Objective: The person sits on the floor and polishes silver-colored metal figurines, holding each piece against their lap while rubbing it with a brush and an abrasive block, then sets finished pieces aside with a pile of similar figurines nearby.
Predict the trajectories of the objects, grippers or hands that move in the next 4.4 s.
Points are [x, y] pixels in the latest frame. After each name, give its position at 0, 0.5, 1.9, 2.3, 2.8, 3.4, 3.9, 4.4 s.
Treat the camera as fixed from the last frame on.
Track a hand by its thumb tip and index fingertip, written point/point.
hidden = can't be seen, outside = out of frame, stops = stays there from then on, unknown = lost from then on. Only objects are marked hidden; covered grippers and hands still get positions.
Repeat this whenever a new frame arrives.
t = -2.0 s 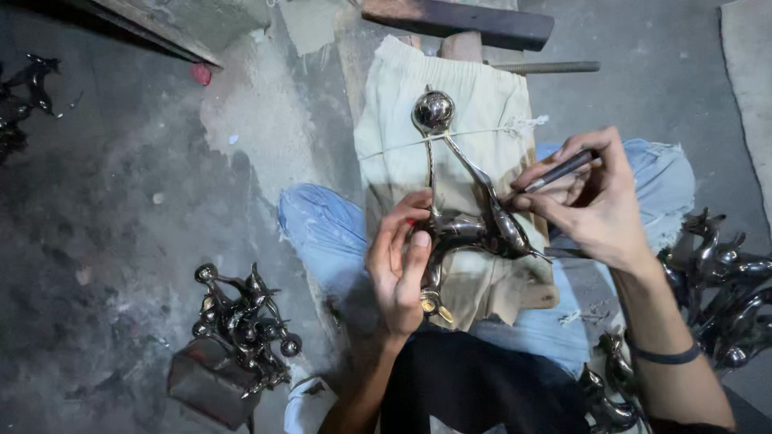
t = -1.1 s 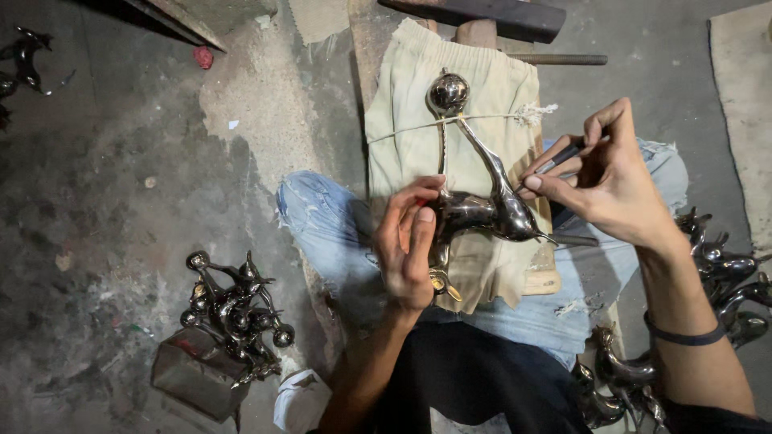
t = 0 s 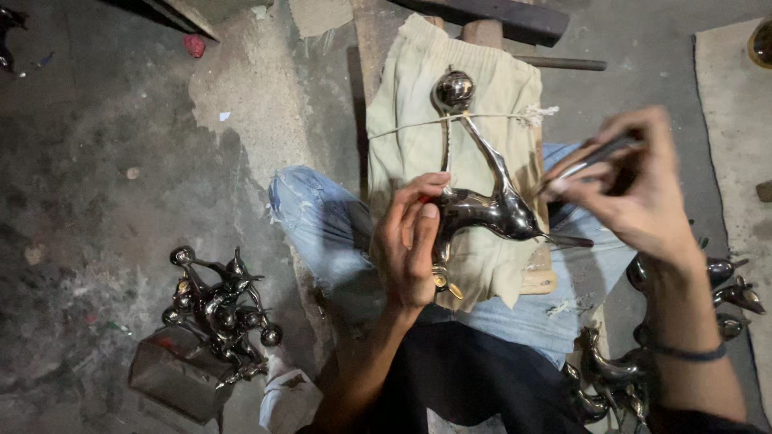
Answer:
dark metal chisel: [589, 160] [512, 212] [504, 210] [507, 211] [505, 217] [511, 229] stops
left hand: [431, 207]/[439, 190] [391, 203]/[404, 181] [414, 191]/[414, 176] stops
right hand: [559, 176]/[601, 137] [474, 211]/[488, 203] [466, 210]/[473, 198] [471, 213]/[477, 203] [465, 228]/[467, 211] [472, 232]/[479, 223] [475, 233]/[474, 217] [477, 245]/[470, 227]

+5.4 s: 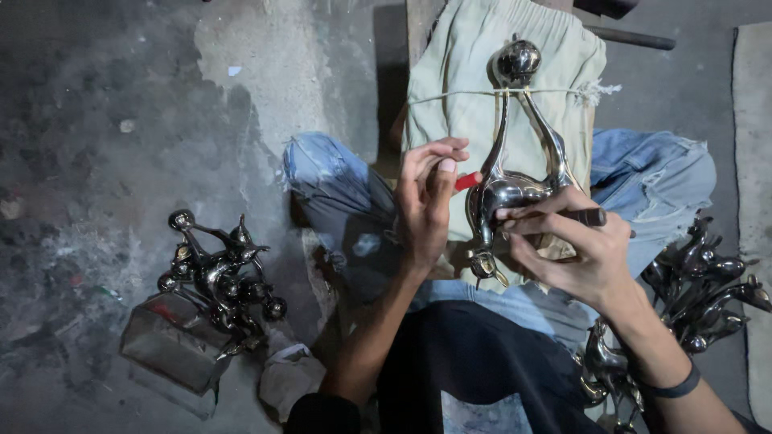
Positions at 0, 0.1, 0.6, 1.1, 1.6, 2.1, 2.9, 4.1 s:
dark metal chisel: [555, 217] [556, 216] [557, 213] [554, 218] hidden hidden hidden [559, 134]
small red stick: [466, 182] [466, 182] [466, 182] [464, 182] [453, 181] [450, 175] [439, 174] hidden
left hand: [448, 165]/[451, 151] [447, 163]/[450, 149] [448, 165]/[451, 151] [447, 164]/[450, 148] [439, 164]/[442, 148] [438, 158]/[439, 145] [425, 159]/[423, 142] [565, 164]/[576, 143]
right hand: [514, 236]/[516, 222] [513, 234]/[516, 220] [516, 230]/[520, 218] [516, 249]/[515, 233] outside outside unknown

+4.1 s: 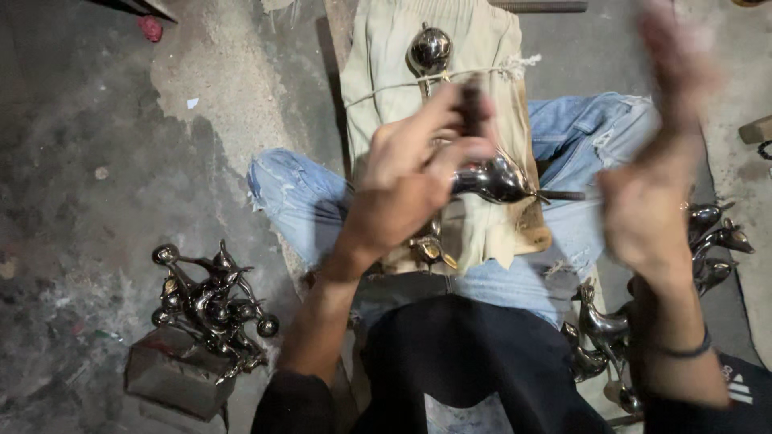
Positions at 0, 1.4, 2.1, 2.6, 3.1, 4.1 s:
dark metal chisel: [472, 111] [403, 156] [516, 161] [494, 150] [431, 144] [466, 145]
flat wooden mallet bar: hidden hidden hidden [664, 98] [540, 80] [575, 92]
left hand: [482, 138]/[490, 117] [426, 175]/[422, 151] [481, 166]/[524, 143] [466, 154]/[500, 137] [439, 153]/[439, 152] [454, 150]/[464, 144]
right hand: [609, 171]/[653, 64] outside [665, 154]/[652, 179] [612, 154]/[625, 102] [582, 103]/[523, 47] [579, 79]/[563, 78]

